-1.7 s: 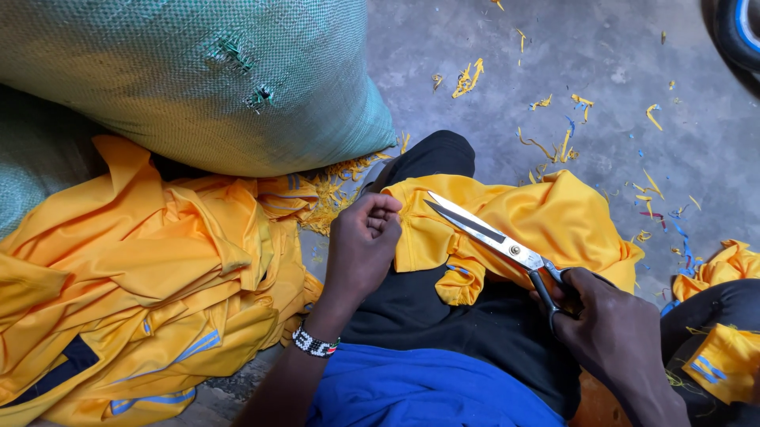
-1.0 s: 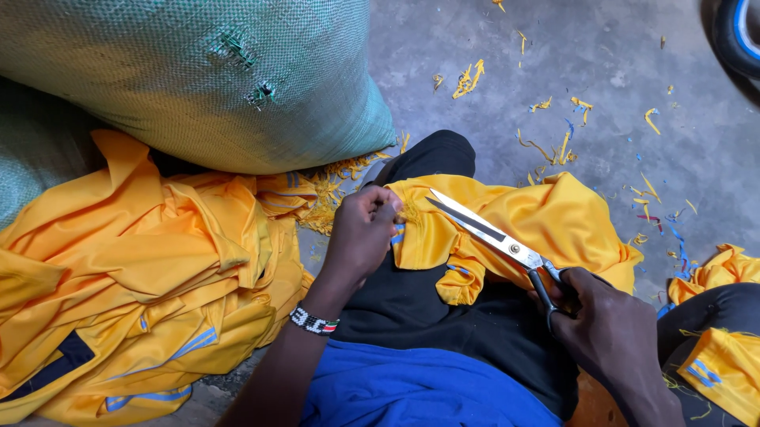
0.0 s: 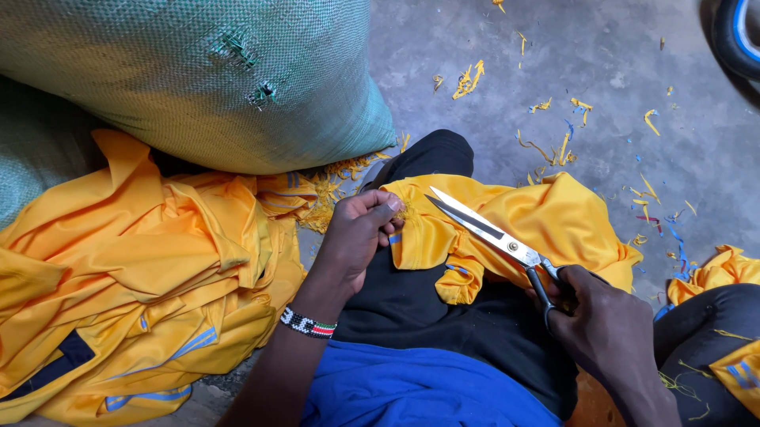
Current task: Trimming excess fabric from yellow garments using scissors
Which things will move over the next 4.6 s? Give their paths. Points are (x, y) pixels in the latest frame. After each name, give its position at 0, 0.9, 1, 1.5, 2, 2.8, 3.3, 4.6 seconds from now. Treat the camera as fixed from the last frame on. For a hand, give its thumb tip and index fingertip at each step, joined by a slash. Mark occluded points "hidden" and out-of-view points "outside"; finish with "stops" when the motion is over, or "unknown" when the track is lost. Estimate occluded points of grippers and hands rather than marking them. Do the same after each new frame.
large tailor's scissors with black handles: (513, 247) (516, 260) (518, 262) (504, 254) (500, 250) (500, 246) (499, 242) (525, 253)
left hand: (397, 205)/(402, 209) (394, 207)/(399, 211) (394, 208)/(399, 212) (402, 213)/(408, 215) (409, 216)/(413, 219) (410, 217)/(415, 221) (409, 216)/(414, 222) (421, 232)/(415, 218)
right hand: (554, 311)/(561, 296) (545, 323)/(585, 313) (545, 325)/(586, 316) (565, 317)/(581, 299) (550, 318)/(574, 292) (563, 317)/(572, 282) (562, 310)/(574, 280) (560, 313)/(597, 309)

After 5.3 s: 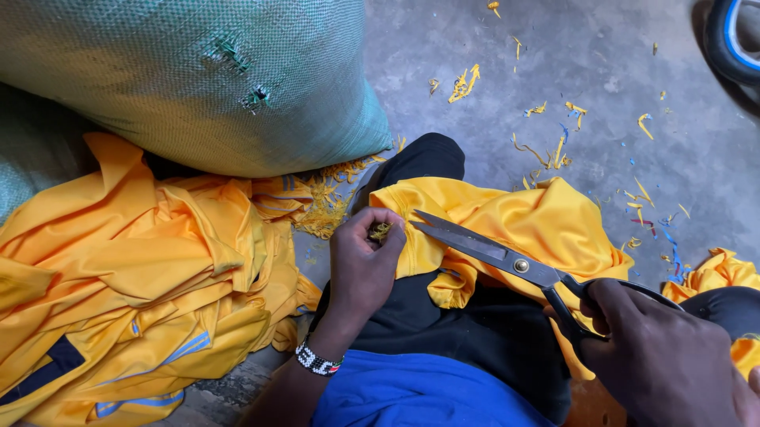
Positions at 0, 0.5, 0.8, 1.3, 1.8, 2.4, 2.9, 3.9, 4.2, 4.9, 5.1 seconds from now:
large tailor's scissors with black handles: (521, 266) (498, 257) (510, 251) (508, 268) (498, 262) (492, 261) (486, 262) (505, 240) (510, 244) (498, 264) (496, 261)
left hand: (402, 228)/(403, 228) (394, 231)/(395, 228) (389, 226)/(390, 225) (387, 226)/(387, 225) (391, 229)/(390, 225) (387, 229)/(388, 227) (387, 233)/(390, 230) (392, 241)/(392, 228) (401, 227)/(402, 231) (390, 220)/(389, 220) (381, 221)/(383, 219)
right hand: (573, 325)/(599, 312) (572, 322)/(578, 295) (584, 321)/(594, 309) (564, 334)/(592, 319) (569, 330)/(584, 304) (575, 325)/(585, 302) (569, 333)/(573, 298) (542, 304)/(570, 299) (566, 313)/(574, 300) (566, 333)/(576, 307) (571, 330)/(577, 306)

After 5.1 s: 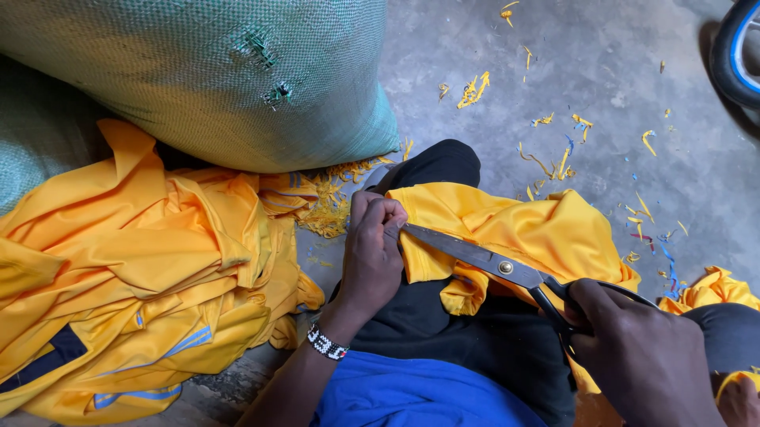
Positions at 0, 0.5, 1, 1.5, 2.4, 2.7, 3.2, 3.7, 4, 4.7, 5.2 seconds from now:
large tailor's scissors with black handles: (506, 268) (540, 263) (525, 280) (524, 272) (521, 269) (509, 262) (471, 212) (523, 189) (534, 152) (495, 166) (494, 169)
yellow garment with blue stripes: (527, 235) (529, 232) (526, 237) (528, 236) (528, 237) (526, 237) (525, 242) (558, 238) (567, 245) (560, 253) (559, 253)
left hand: (396, 223)/(399, 221) (396, 226)/(403, 213) (400, 225)/(399, 229) (363, 217)/(358, 196) (393, 215)/(395, 217) (368, 208)/(367, 216) (444, 287)/(445, 282) (456, 253)/(490, 201) (444, 236)/(467, 205) (455, 241)/(451, 217) (438, 212)/(443, 215)
right hand: (579, 339)/(585, 316) (605, 334)/(619, 326) (577, 340)/(604, 333) (558, 329)/(605, 331) (568, 334)/(596, 326) (573, 336)/(580, 321) (468, 290)/(483, 286) (497, 267)/(518, 276) (494, 219)/(515, 229) (466, 215)/(481, 227) (468, 214)/(481, 227)

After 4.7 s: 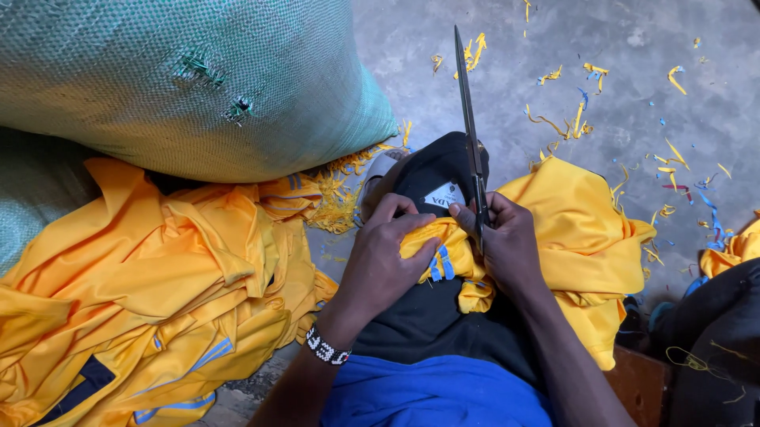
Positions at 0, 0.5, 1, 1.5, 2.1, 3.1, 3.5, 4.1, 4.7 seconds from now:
large tailor's scissors with black handles: (474, 154) (473, 157) (467, 157) (469, 158) (495, 214) (512, 268) (508, 275) (550, 282) (542, 281)
yellow garment with blue stripes: (556, 237) (556, 237) (552, 236) (548, 239) (533, 228) (529, 230) (531, 232) (538, 233) (531, 231)
left hand: (436, 242)/(430, 215) (416, 212)/(423, 213) (422, 241)/(414, 225) (413, 219)/(419, 219) (396, 231)/(405, 234) (395, 229)/(399, 233) (391, 229)/(392, 229) (431, 234)/(418, 223) (399, 238)/(399, 239)
right hand: (450, 210)/(468, 220) (450, 209)/(467, 220) (446, 210)/(462, 219) (449, 211)/(467, 224) (507, 292)/(542, 275) (589, 340)/(596, 331) (579, 345)/(588, 331) (592, 361)/(646, 346) (580, 360)/(643, 349)

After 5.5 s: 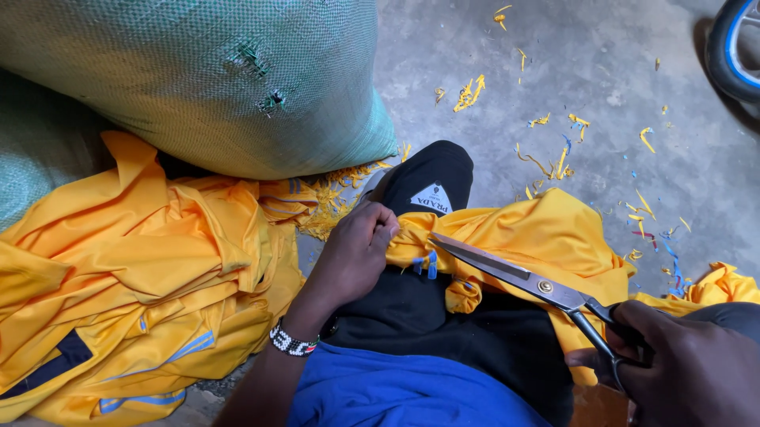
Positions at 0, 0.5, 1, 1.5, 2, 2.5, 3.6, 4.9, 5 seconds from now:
large tailor's scissors with black handles: (545, 287) (514, 253) (509, 248) (513, 252) (509, 257) (536, 239) (458, 177) (482, 165) (480, 165)
yellow garment with blue stripes: (532, 246) (527, 236) (518, 231) (518, 232) (520, 232) (517, 250) (546, 252) stops
left hand: (390, 229)/(394, 235) (389, 228)/(390, 230) (389, 231)/(392, 232) (385, 231)/(389, 233) (385, 221)/(387, 225) (349, 224)/(341, 201) (423, 228)/(424, 204) (422, 240)/(424, 244) (404, 235)/(406, 241)
right hand: (574, 361)/(632, 358) (578, 316)/(593, 285) (597, 311)/(612, 280) (607, 313)/(612, 283) (555, 332)/(610, 307) (576, 311)/(614, 298) (443, 254)/(476, 249) (453, 210)/(472, 222) (452, 210)/(471, 222)

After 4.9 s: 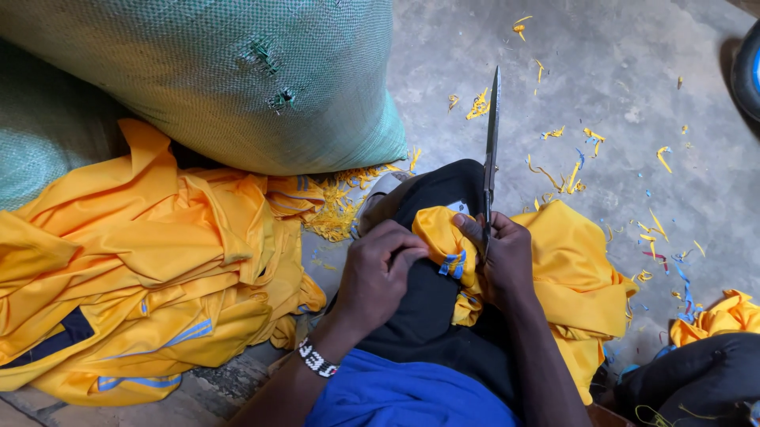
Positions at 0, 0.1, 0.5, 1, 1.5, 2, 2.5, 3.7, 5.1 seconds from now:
large tailor's scissors with black handles: (489, 176) (488, 175) (507, 171) (494, 231) (533, 285) (506, 282) (505, 287) (517, 313) (511, 310)
yellow garment with blue stripes: (549, 270) (547, 269) (553, 268) (541, 244) (531, 235) (532, 235) (527, 232) (526, 237) (525, 243)
left hand: (425, 247)/(427, 251) (407, 241)/(409, 248) (402, 250)/(415, 243) (441, 238)/(431, 199) (459, 246)/(417, 157) (464, 262)/(450, 182) (466, 267)/(452, 180) (472, 278)/(476, 190) (470, 276)/(471, 213)
right hand: (458, 219)/(476, 231) (457, 218)/(476, 231) (468, 235)/(484, 241) (466, 288)/(482, 287) (527, 359)/(555, 351) (493, 366)/(536, 346) (491, 378)/(544, 354) (505, 406)/(543, 366) (491, 406)/(532, 374)

